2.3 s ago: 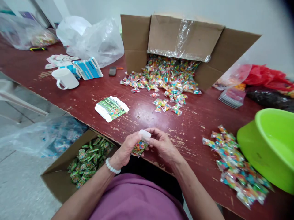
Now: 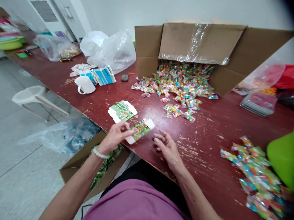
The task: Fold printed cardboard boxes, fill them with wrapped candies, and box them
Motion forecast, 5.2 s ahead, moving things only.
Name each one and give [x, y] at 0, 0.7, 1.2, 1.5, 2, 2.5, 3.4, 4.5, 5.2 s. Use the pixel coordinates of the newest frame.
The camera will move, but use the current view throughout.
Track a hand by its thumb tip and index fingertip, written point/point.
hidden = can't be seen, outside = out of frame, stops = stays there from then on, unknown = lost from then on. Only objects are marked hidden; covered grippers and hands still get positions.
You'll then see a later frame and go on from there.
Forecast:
green printed candy box: [140, 131] [146, 157] [150, 148] [149, 149] [149, 159] [148, 160] [148, 144] [151, 154] [155, 156]
colorful wrapped candy: hidden hidden hidden hidden hidden hidden [162, 124] [157, 143] hidden
left hand: [136, 132]/[129, 132] [151, 168]/[155, 167] [154, 151]/[154, 148] [152, 151]/[143, 133] [150, 151]/[150, 144] [147, 142]/[155, 143] [150, 136]/[150, 133] [151, 161]/[151, 147] [158, 153]/[161, 150]
right hand: [156, 139]/[157, 132] [148, 152]/[147, 136] [152, 145]/[152, 142] [153, 143]/[159, 131] [154, 145]/[155, 139] [154, 146]/[153, 149] [160, 126]/[157, 122] [161, 141]/[156, 137] [164, 139]/[163, 133]

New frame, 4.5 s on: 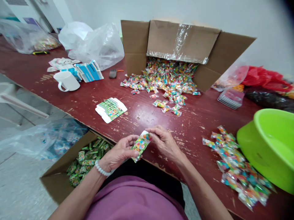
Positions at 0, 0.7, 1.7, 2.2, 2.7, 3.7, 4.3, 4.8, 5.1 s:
green printed candy box: [140, 146] [143, 147] [141, 150] [140, 150] [137, 154] hidden hidden hidden hidden
green printed candy box: [114, 112] [114, 112] [114, 112] [114, 112] [114, 112] [114, 113] [122, 125] [134, 153] [134, 146]
left hand: [141, 153]/[141, 141] [147, 146]/[151, 143] [143, 134]/[150, 134] [144, 135]/[150, 133] [144, 136]/[148, 136] [119, 118]/[114, 112] [124, 124]/[119, 124] [141, 164]/[146, 162] [147, 152]/[145, 150]
right hand: [150, 134]/[146, 130] [153, 132]/[152, 126] [143, 138]/[143, 137] [143, 139]/[144, 140] [143, 145]/[139, 144] [151, 141]/[150, 139] [150, 138]/[151, 131] [143, 137]/[140, 133] [140, 142]/[137, 136]

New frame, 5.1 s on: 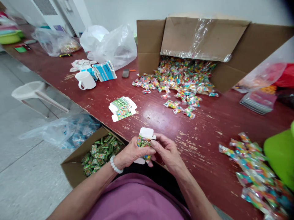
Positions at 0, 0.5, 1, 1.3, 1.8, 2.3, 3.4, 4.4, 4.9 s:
green printed candy box: [145, 145] [154, 139] [152, 148] [150, 147] [151, 147] [150, 147] [145, 136] [146, 138] [146, 139]
colorful wrapped candy: [189, 114] [189, 114] [189, 114] [189, 114] [189, 114] [189, 114] [166, 131] [164, 140] [165, 140]
left hand: [157, 152]/[156, 150] [152, 141]/[147, 126] [155, 140]/[153, 140] [153, 136]/[156, 135] [154, 132]/[160, 144] [152, 132]/[160, 135] [145, 132]/[138, 128] [147, 136]/[139, 131] [147, 137]/[139, 132]
right hand: [151, 141]/[147, 135] [161, 132]/[164, 126] [158, 136]/[158, 134] [159, 136]/[156, 138] [157, 134]/[156, 137] [156, 137]/[153, 140] [171, 131]/[170, 129] [169, 137]/[166, 137] [169, 137]/[167, 138]

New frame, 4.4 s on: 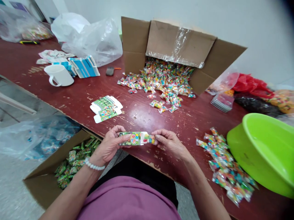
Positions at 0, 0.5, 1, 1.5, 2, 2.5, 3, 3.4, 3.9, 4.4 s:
green printed candy box: [131, 139] [132, 140] [132, 140] [133, 140] [129, 134] [123, 135] [126, 139] [133, 144] [136, 145] [145, 148]
colorful wrapped candy: [173, 109] [173, 109] [173, 109] [173, 109] [173, 109] [161, 111] [164, 120] [164, 126] [163, 127] [155, 135]
left hand: [133, 137]/[124, 132] [133, 138]/[124, 133] [133, 137]/[125, 133] [134, 138]/[126, 133] [132, 134]/[130, 127] [125, 134]/[125, 127] [130, 141]/[130, 131] [139, 145]/[138, 136] [144, 147]/[145, 139] [152, 152]/[155, 145]
right hand: [154, 136]/[152, 136] [154, 136]/[152, 137] [155, 136]/[153, 137] [157, 136]/[155, 136] [194, 125]/[191, 122] [161, 109]/[163, 111] [166, 115]/[167, 118] [168, 119]/[168, 122] [168, 122]/[168, 124] [156, 130]/[157, 132]

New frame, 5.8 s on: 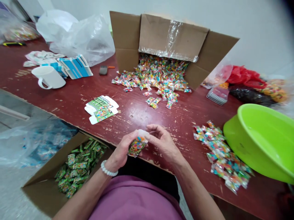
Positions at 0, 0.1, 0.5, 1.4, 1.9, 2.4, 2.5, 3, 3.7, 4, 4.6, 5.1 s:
green printed candy box: [137, 145] [136, 146] [140, 147] [137, 149] [133, 148] [134, 148] [134, 148] [133, 146] [105, 149] hidden hidden hidden
green printed candy box: [103, 114] [103, 114] [103, 114] [103, 114] [103, 114] [103, 114] [103, 114] [103, 114] [103, 114] [103, 114] [105, 114] [110, 126]
left hand: [139, 132]/[146, 137] [140, 134]/[146, 137] [145, 138]/[149, 142] [140, 135]/[144, 138] [137, 131]/[143, 134] [136, 129]/[146, 131] [137, 130]/[146, 132] [136, 132]/[140, 129] [110, 141]/[111, 133] [73, 148]/[68, 140] [111, 117]/[105, 110] [116, 120]/[110, 121]
right hand: [144, 137]/[147, 129] [142, 139]/[145, 132] [142, 142]/[144, 137] [144, 142]/[141, 135] [141, 142]/[140, 141] [139, 139]/[139, 140] [138, 138]/[139, 140] [133, 148]/[134, 137] [121, 161]/[126, 131] [137, 144]/[136, 135] [137, 142]/[134, 139] [136, 138]/[136, 131]

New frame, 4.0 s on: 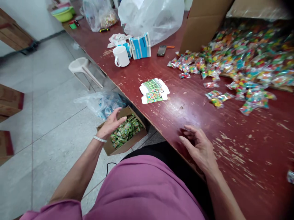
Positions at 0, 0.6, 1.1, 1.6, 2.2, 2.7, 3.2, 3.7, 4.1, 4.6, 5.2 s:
green printed candy box: [154, 97] [155, 94] [159, 108] [179, 143] [180, 133] [187, 134] [181, 143] [177, 155] [175, 195] [169, 171] [150, 149]
colorful wrapped candy: hidden hidden hidden hidden hidden [218, 100] [218, 100] [218, 100] [218, 100] [215, 95] [201, 111]
left hand: [128, 116]/[125, 108] [160, 99]/[156, 91] [167, 103]/[160, 103] [189, 154]/[193, 154] [196, 141]/[190, 142] [191, 134]/[187, 119] [192, 133]/[184, 123] [187, 135]/[190, 150] [196, 175]/[197, 161] [177, 169]/[176, 159] [151, 156]/[156, 151]
right hand: [183, 136]/[184, 127] [184, 135]/[181, 130] [186, 130]/[187, 123] [193, 127]/[186, 125] [193, 130]/[187, 130] [198, 127]/[197, 122] [195, 132]/[193, 132] [193, 144]/[192, 145] [209, 217]/[193, 194] [216, 104]/[213, 96] [202, 109]/[205, 108]

